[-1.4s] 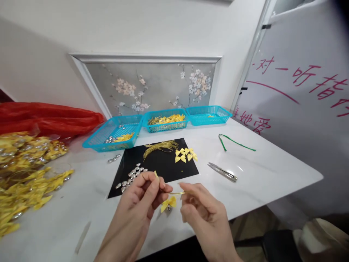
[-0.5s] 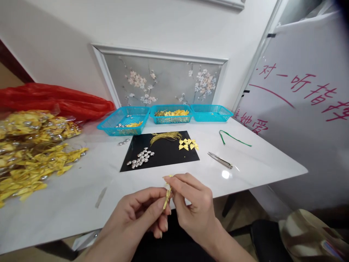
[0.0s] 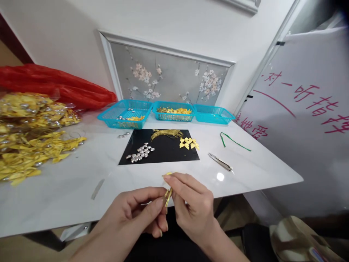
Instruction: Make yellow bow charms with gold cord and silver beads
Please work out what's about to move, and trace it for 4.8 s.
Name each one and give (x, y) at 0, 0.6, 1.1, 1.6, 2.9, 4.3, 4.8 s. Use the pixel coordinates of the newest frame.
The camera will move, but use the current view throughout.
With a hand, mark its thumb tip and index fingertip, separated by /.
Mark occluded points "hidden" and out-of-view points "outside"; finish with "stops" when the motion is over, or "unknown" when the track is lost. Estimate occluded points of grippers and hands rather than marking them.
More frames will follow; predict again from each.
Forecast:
gold cord loop: (168, 197) (167, 196) (168, 196) (172, 213) (164, 204) (187, 188) (179, 192)
left hand: (170, 197)/(175, 205) (172, 205)/(175, 206) (171, 205)/(169, 214) (173, 213)/(168, 222) (157, 193)/(165, 196) (173, 173)/(173, 176) (170, 176)/(174, 180)
right hand: (177, 187)/(161, 179) (177, 187)/(163, 177) (177, 188)/(162, 179) (177, 195)/(163, 203) (175, 196)/(165, 196) (193, 180)/(191, 187) (181, 180)/(176, 184)

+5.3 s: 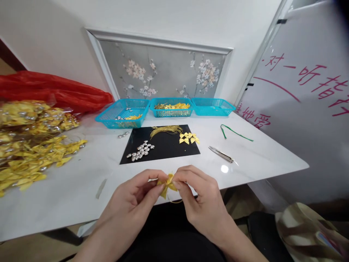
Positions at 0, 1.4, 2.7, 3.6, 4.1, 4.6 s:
yellow ribbon bow with silver bead: (167, 183) (165, 186) (166, 184) (166, 181) (159, 172) (160, 186)
gold cord loop: (174, 199) (171, 208) (177, 201) (169, 206) (162, 185) (150, 206)
needle with yellow thread: hidden hidden hidden hidden (228, 144) (197, 171)
left hand: (166, 183)/(170, 181) (165, 189)/(166, 183) (167, 190)/(166, 185) (165, 188)/(163, 187) (160, 179)/(159, 178) (159, 190)/(159, 192)
right hand: (181, 181)/(170, 188) (178, 186)/(168, 192) (178, 187)/(169, 195) (177, 185)/(169, 187) (213, 156)/(195, 134) unknown

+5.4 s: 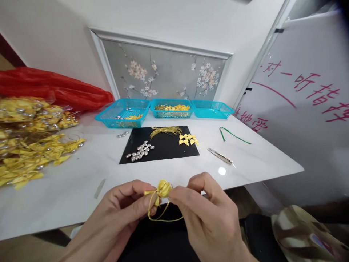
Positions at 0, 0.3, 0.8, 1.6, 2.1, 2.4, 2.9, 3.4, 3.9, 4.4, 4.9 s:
yellow ribbon bow with silver bead: (161, 191) (161, 192) (162, 194) (161, 199) (160, 199) (159, 201) (158, 203) (157, 203) (158, 200) (153, 190) (150, 188)
gold cord loop: (157, 208) (156, 208) (157, 211) (154, 216) (154, 216) (153, 219) (151, 221) (151, 221) (151, 219) (148, 212) (151, 206)
needle with yellow thread: (168, 196) (168, 196) (168, 198) (166, 203) (165, 203) (164, 204) (162, 207) (162, 207) (160, 206) (127, 227) (140, 218)
left hand: (157, 197)/(156, 198) (156, 197)/(157, 199) (155, 202)/(155, 200) (155, 206)/(154, 204) (157, 204)/(154, 203) (156, 206)/(153, 207) (155, 210)/(151, 211) (156, 209)/(151, 210) (156, 203)/(152, 209) (151, 195)/(151, 205) (148, 194)/(151, 196)
right hand: (183, 192)/(167, 196) (181, 194)/(165, 196) (181, 195)/(168, 198) (173, 198)/(164, 207) (173, 198)/(159, 205) (175, 199)/(158, 203) (170, 200)/(161, 210) (174, 200)/(158, 207) (171, 201)/(163, 202) (178, 185)/(169, 179) (164, 191)/(151, 198)

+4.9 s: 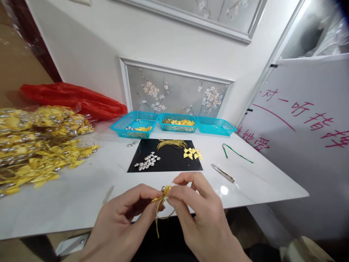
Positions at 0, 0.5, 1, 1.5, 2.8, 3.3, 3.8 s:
yellow ribbon bow with silver bead: (165, 193) (158, 188) (159, 187) (152, 183) (141, 179) (138, 178) (162, 200)
gold cord loop: (165, 210) (159, 205) (160, 200) (157, 198) (140, 194) (138, 194) (154, 224)
needle with yellow thread: (158, 218) (155, 251) (158, 200) (145, 230) hidden hidden (180, 222)
left hand: (163, 199)/(164, 201) (153, 194)/(154, 198) (148, 199)/(154, 197) (144, 198)/(151, 194) (138, 185)/(137, 189) (134, 184)/(133, 188) (163, 202)/(159, 209)
right hand: (177, 197)/(166, 201) (166, 226)/(161, 242) (160, 201)/(155, 204) (153, 226)/(148, 238) unknown

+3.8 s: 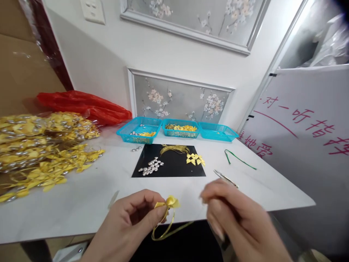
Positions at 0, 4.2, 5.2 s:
yellow ribbon bow with silver bead: (170, 203) (178, 202) (176, 201)
gold cord loop: (162, 226) (181, 224) (180, 225)
left hand: (171, 205)/(167, 213) (170, 202)/(168, 204) (174, 200)/(170, 200)
right hand: (208, 202)/(197, 202) (177, 200)/(178, 214) (175, 199)/(176, 214)

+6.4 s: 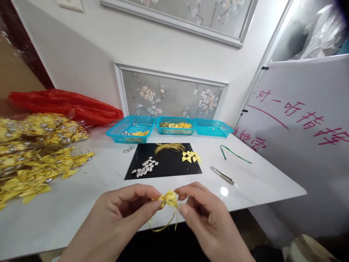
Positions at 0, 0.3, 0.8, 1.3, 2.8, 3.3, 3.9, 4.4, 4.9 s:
yellow ribbon bow with silver bead: (168, 199) (166, 197) (173, 188) (171, 201) (171, 201) (171, 202) (169, 200) (168, 201) (167, 202)
gold cord loop: (162, 220) (161, 216) (171, 200) (167, 223) (171, 224) (172, 223) (169, 216) (168, 218) (164, 224)
needle with yellow thread: (177, 215) (196, 208) (184, 209) (172, 210) (173, 207) (176, 204) hidden hidden hidden
left hand: (163, 200)/(161, 202) (161, 201)/(159, 200) (171, 190)/(168, 190) (163, 206)/(155, 200) (167, 203)/(157, 196) (168, 205)/(162, 200) (168, 202)/(166, 198) (166, 211)/(163, 204) (160, 208)/(160, 206)
right hand: (183, 200)/(175, 199) (213, 199)/(202, 188) unknown

